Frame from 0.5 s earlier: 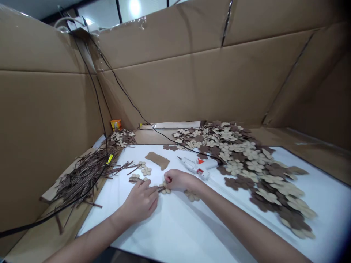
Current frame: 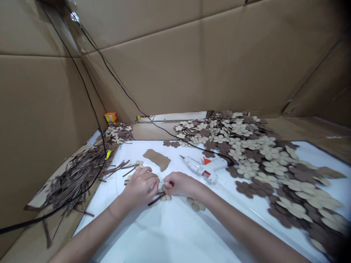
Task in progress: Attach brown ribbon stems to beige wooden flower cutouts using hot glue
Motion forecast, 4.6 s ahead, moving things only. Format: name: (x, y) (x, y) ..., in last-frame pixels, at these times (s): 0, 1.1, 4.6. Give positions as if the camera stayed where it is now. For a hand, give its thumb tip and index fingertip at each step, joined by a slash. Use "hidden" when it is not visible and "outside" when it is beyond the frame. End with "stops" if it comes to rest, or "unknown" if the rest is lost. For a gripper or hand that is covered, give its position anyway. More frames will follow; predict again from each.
left hand: (156, 182)/(160, 185) (154, 186)/(158, 191) (164, 209)/(164, 192)
right hand: (165, 192)/(168, 191) (165, 191)/(171, 193) (172, 187)/(178, 183)

